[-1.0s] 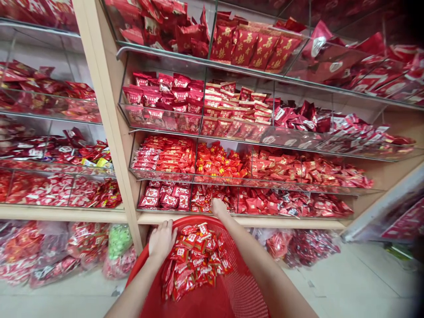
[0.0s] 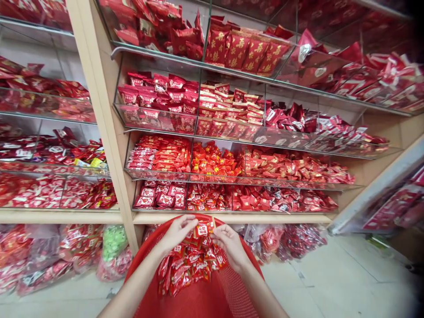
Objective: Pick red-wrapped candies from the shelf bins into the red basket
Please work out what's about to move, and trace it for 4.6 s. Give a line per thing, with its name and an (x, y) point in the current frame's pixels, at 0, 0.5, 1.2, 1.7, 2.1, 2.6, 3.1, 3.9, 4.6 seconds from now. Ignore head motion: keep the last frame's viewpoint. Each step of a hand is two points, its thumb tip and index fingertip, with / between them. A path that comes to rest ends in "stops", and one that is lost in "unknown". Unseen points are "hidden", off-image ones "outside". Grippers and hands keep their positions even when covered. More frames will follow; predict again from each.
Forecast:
red plastic basket: (197, 281) (197, 281) (197, 281) (200, 285) (196, 276) (195, 271) (196, 262) (196, 255) (197, 271)
red and white candy packet: (204, 229) (203, 242) (204, 239) (224, 235) hidden hidden hidden hidden hidden
left hand: (196, 221)/(197, 219) (205, 238)/(205, 237) (203, 231)/(201, 242) (167, 217)/(169, 215) (168, 224)/(167, 228) stops
right hand: (215, 230)/(216, 233) (214, 233)/(212, 238) (214, 232)/(213, 237) (226, 229)/(225, 230) (217, 230)/(217, 228) (211, 230)/(213, 227) (219, 216)/(220, 218) unknown

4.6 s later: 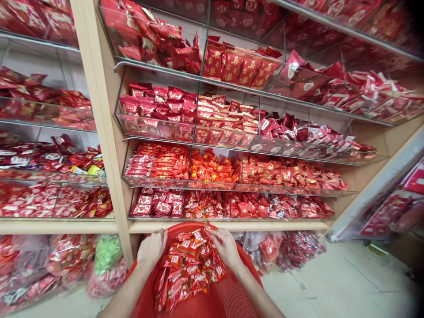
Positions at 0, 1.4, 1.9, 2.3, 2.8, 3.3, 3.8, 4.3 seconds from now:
red plastic basket: (195, 283) (195, 279) (195, 280) (199, 298) (193, 301) (194, 297) (194, 289) (195, 286)
red and white candy packet: hidden hidden hidden (209, 210) (201, 232) hidden hidden hidden
right hand: (213, 235)/(208, 232) (212, 221)/(210, 221) (215, 209)/(211, 206) (213, 210)/(211, 208) (205, 230)/(205, 229) (198, 226)/(192, 227) (186, 227)/(183, 226) (211, 211)/(206, 208)

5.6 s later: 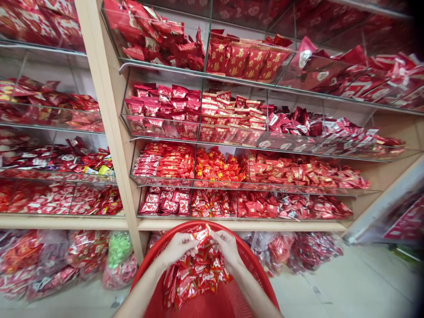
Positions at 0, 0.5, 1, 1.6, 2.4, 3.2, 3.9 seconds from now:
red and white candy packet: (201, 235) (204, 243) (205, 243) (202, 244) (202, 242) (196, 236) hidden
left hand: (199, 241)/(196, 249) (202, 249)/(197, 258) (203, 242)/(197, 250) (199, 241)/(196, 249) (203, 240)/(201, 248) (188, 234)/(187, 233) (175, 243)/(179, 237)
right hand: (211, 232)/(213, 238) (211, 234)/(208, 237) (213, 231)/(210, 236) (210, 234)/(207, 241) (209, 235)/(208, 246) (210, 232)/(204, 239) (209, 232)/(205, 241)

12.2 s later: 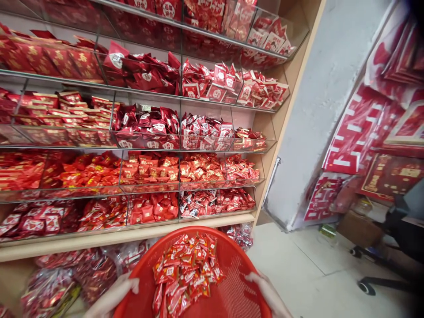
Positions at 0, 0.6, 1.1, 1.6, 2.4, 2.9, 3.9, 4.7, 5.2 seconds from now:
red plastic basket: (193, 283) (195, 273) (196, 261) (194, 265) (191, 269) (191, 273) (192, 283) (193, 302) (191, 305)
dark red and white candy packet: hidden hidden hidden hidden hidden hidden hidden (217, 247) (205, 265)
left hand: (138, 290)/(141, 284) (138, 284)/(142, 280) (168, 232)/(165, 236) (166, 233)/(162, 237) (164, 234)/(162, 238) unknown
right hand: (247, 277)/(240, 267) (244, 275)/(239, 266) (243, 272)/(237, 263) (242, 276)/(237, 269) (238, 270)/(236, 249) (182, 242)/(174, 241) (218, 204)/(217, 208) (225, 239)/(223, 247) (212, 257)/(213, 264)

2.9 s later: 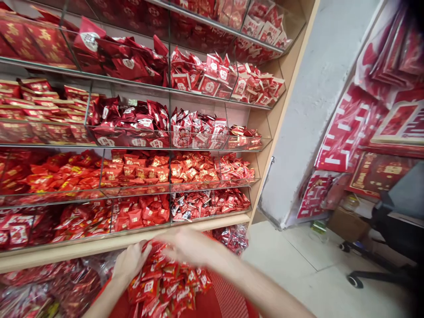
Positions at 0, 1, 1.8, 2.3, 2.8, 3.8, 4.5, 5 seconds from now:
red plastic basket: (181, 286) (182, 299) outside outside outside (175, 308) stops
dark red and white candy packet: hidden hidden (209, 257) (197, 276) (186, 284) hidden (184, 277) (184, 277)
right hand: (170, 252)/(162, 250) (212, 206)/(211, 210) (219, 245)/(217, 253) (206, 264)/(207, 272) (194, 272)/(192, 269) unknown

